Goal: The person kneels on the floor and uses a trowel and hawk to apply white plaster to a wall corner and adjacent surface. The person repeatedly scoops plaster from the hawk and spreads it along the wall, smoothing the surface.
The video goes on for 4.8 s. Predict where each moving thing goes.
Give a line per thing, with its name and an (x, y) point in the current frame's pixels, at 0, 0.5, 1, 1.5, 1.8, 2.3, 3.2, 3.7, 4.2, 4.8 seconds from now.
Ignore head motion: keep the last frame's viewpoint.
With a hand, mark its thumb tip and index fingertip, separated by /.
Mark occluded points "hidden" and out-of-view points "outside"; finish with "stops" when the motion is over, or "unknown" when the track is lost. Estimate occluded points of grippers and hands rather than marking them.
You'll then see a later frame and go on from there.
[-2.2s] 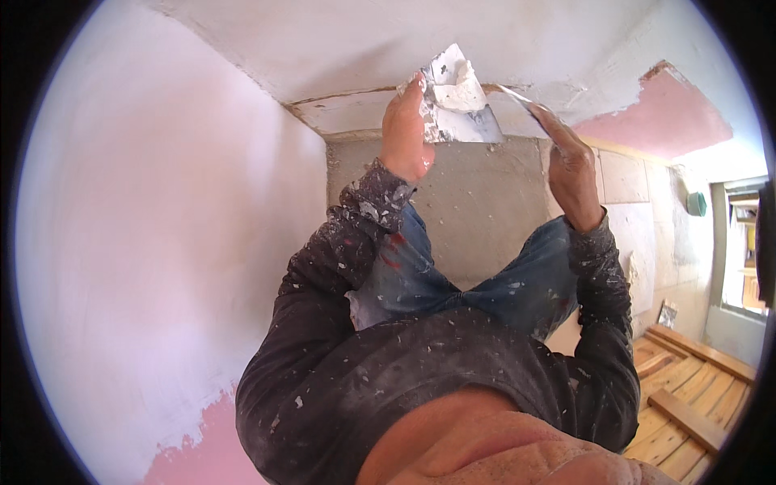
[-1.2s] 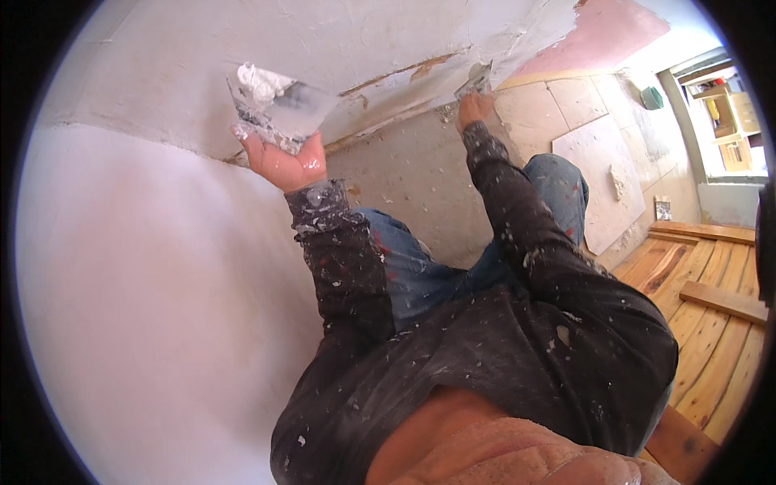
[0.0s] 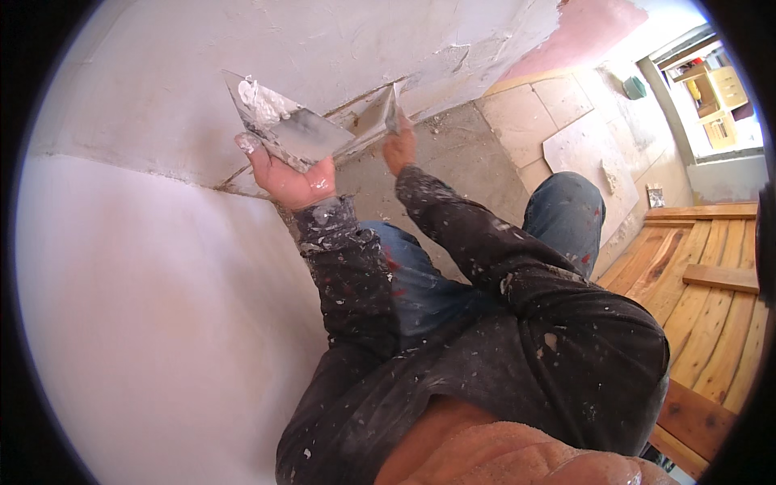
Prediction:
wide steel plastering blade coated in white plaster: (284, 124) (274, 132) (277, 126) (268, 134) (267, 132) (275, 128) (273, 129) (275, 126) (279, 122) (264, 134)
dark steel plastering blade with plaster smears: (394, 109) (388, 112) (414, 120) (447, 111) (402, 105) (418, 107) (378, 110) (424, 73) (402, 80) (357, 104)
left hand: (241, 142)/(251, 107) (241, 144)/(251, 108) (242, 138)/(253, 107) (238, 144)/(249, 110) (238, 143)/(248, 113) (240, 141)/(247, 112) (242, 138)/(252, 106) (237, 146)/(248, 111) (240, 143)/(247, 110) (232, 148)/(239, 119)
right hand: (394, 127)/(407, 99) (400, 121)/(413, 100) (416, 124)/(429, 106) (440, 108)/(452, 92) (405, 119)/(417, 101) (424, 114)/(432, 102) (374, 123)/(394, 99) (419, 94)/(431, 70) (386, 100)/(393, 83) (347, 123)/(363, 98)

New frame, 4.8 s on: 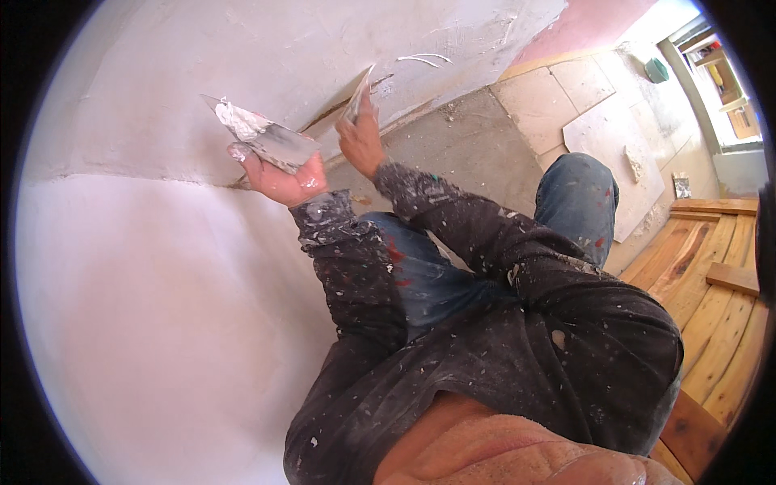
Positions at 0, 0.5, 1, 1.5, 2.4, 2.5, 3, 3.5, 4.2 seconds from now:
dark steel plastering blade with plaster smears: (360, 95) (372, 76) (393, 48) (436, 34) (481, 22) (420, 40) (410, 76) (436, 73) (415, 33)
right hand: (352, 115)/(367, 88) (364, 88)/(366, 77) (380, 61)/(378, 53) (419, 52)/(421, 47) (463, 36)/(483, 18) (409, 58)/(431, 32) (404, 92)/(415, 82) (427, 91)/(433, 82) (410, 61)/(414, 51)

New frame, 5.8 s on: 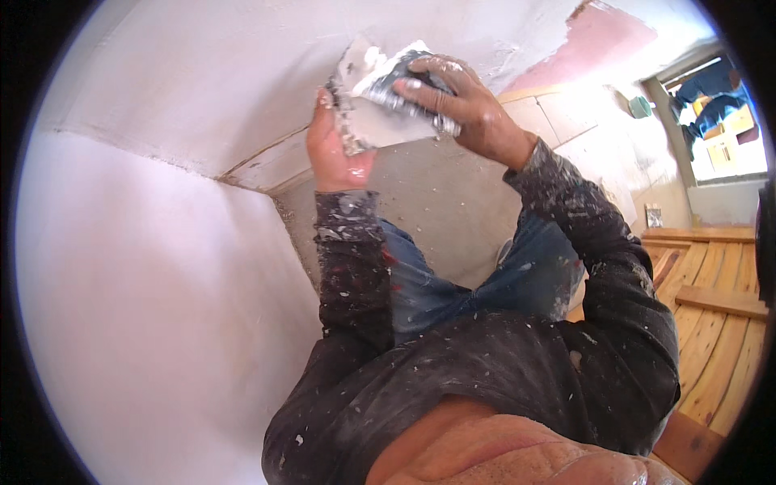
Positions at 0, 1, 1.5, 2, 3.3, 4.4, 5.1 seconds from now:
wide steel plastering blade coated in white plaster: (373, 112) (296, 92) (270, 160) (265, 173) (264, 181) (266, 178) (360, 103)
dark steel plastering blade with plaster smears: (410, 87) (420, 140) (318, 107) (338, 101) (368, 119) (386, 95) (407, 76)
left hand: (321, 90)/(348, 68) (246, 124)/(255, 92) (255, 147)/(244, 104) (252, 158)/(243, 116) (241, 166)/(241, 125) (247, 156)/(245, 119) (305, 93)/(333, 70)
right hand: (450, 100)/(405, 84) (435, 165)/(423, 143) (295, 120)/(299, 117) (320, 128)/(315, 126) (356, 136)/(356, 134) (362, 119)/(375, 117) (451, 100)/(405, 78)

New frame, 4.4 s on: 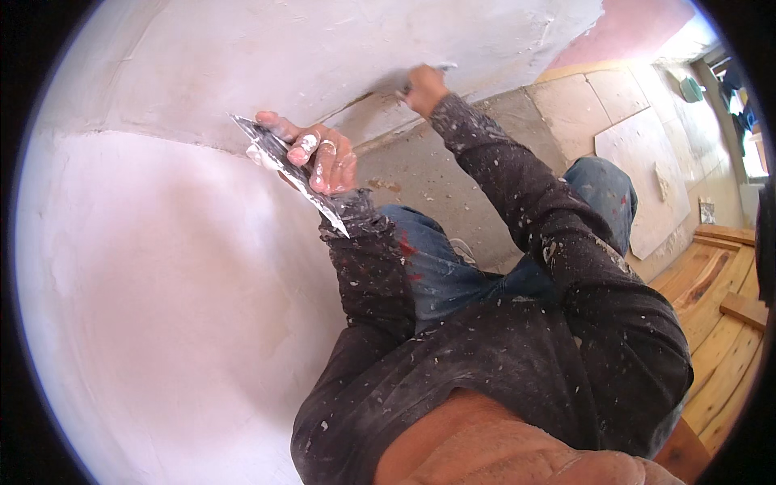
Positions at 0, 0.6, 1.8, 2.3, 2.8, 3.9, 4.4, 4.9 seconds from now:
wide steel plastering blade coated in white plaster: (287, 170) (376, 89) (285, 176) (342, 136) (277, 162) (276, 162) (276, 157) (346, 143)
dark steel plastering blade with plaster smears: (421, 76) (422, 57) (560, 97) (537, 99) (537, 98) (533, 95) stops
left hand: (269, 151)/(260, 119) (319, 86)/(345, 60) (277, 180)/(262, 182) (352, 136)/(327, 142) (288, 161)/(271, 164) (297, 163)/(271, 166) (295, 155)/(275, 156) (356, 148)/(333, 149)
right hand: (399, 102)/(412, 99) (474, 78)/(418, 60) (569, 116)/(561, 100) (550, 111)/(539, 98) (551, 110)/(538, 94) (546, 106)/(531, 87) stops

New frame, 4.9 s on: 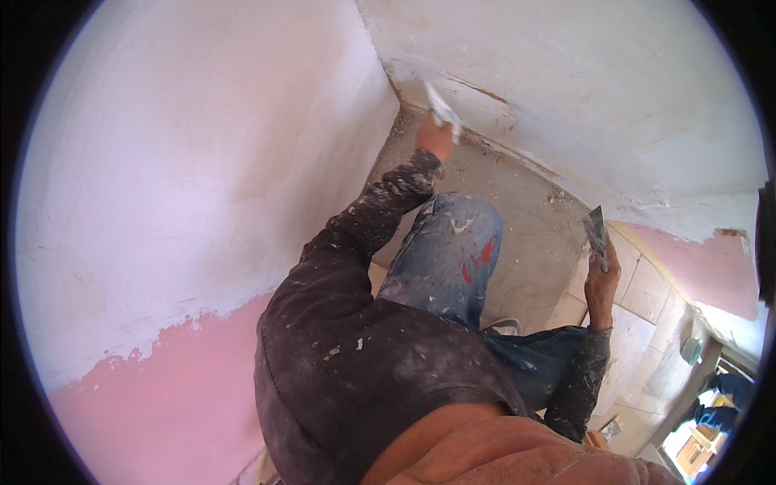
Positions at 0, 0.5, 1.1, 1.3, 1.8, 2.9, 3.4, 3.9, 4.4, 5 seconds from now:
wide steel plastering blade coated in white plaster: (443, 109) (476, 102) (601, 207) (561, 174) (563, 187) (425, 104) (508, 147) (502, 145) (525, 161) (584, 180)
dark steel plastering blade with plaster smears: (597, 235) (598, 226) (615, 249) (657, 256) (601, 215) (670, 289) (600, 378) (605, 369) (585, 370) (623, 247)
left hand: (445, 120)/(429, 102) (473, 115)/(468, 91) (559, 212)/(604, 224) (543, 179)/(576, 165) (550, 145)/(566, 142) (404, 96)/(419, 96) (508, 135)/(511, 130) (503, 135)/(504, 130) (529, 136)/(534, 139) (574, 148)/(591, 159)
right hand: (598, 252)/(602, 228) (595, 249)/(598, 229) (631, 261)/(625, 246) (639, 272)/(649, 251) (604, 249)/(608, 217) (651, 312)/(665, 297) (591, 386)/(597, 381) (598, 377)/(601, 373) (584, 378)/(584, 376) (620, 276)/(629, 260)

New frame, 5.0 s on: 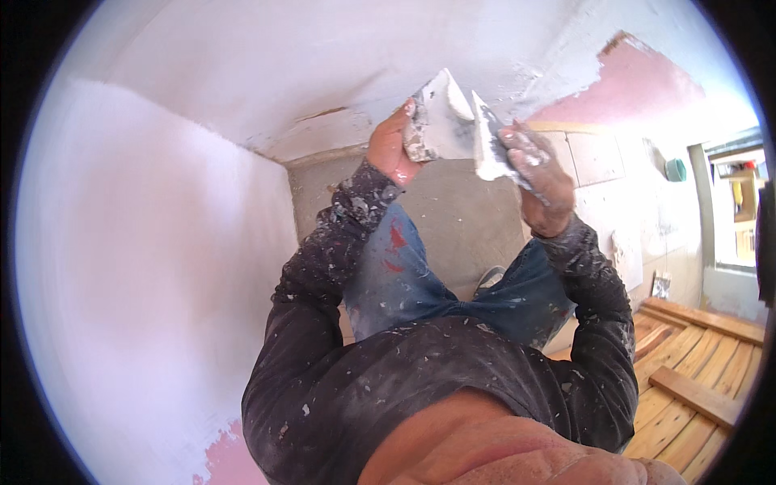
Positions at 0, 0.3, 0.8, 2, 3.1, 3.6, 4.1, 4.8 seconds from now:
wide steel plastering blade coated in white plaster: (439, 119) (406, 124) (310, 150) (284, 127) (257, 128) (417, 99) (222, 156) (452, 106)
dark steel plastering blade with plaster smears: (497, 145) (438, 136) (485, 143) (513, 130) (526, 126) (520, 128) (515, 129) (549, 117)
left hand: (408, 102)/(433, 98) (382, 112)/(410, 104) (284, 156)/(292, 141) (317, 141)/(301, 135) (298, 147)/(279, 140) (444, 108)/(428, 107) (234, 161)/(229, 160) (442, 112)/(428, 97)
right hand: (519, 170)/(505, 152) (468, 160)/(434, 137) (506, 167)/(482, 132) (531, 156)/(521, 121) (541, 153)/(531, 120) (537, 153)/(527, 122) (530, 156)/(518, 124) (556, 140)/(552, 124)

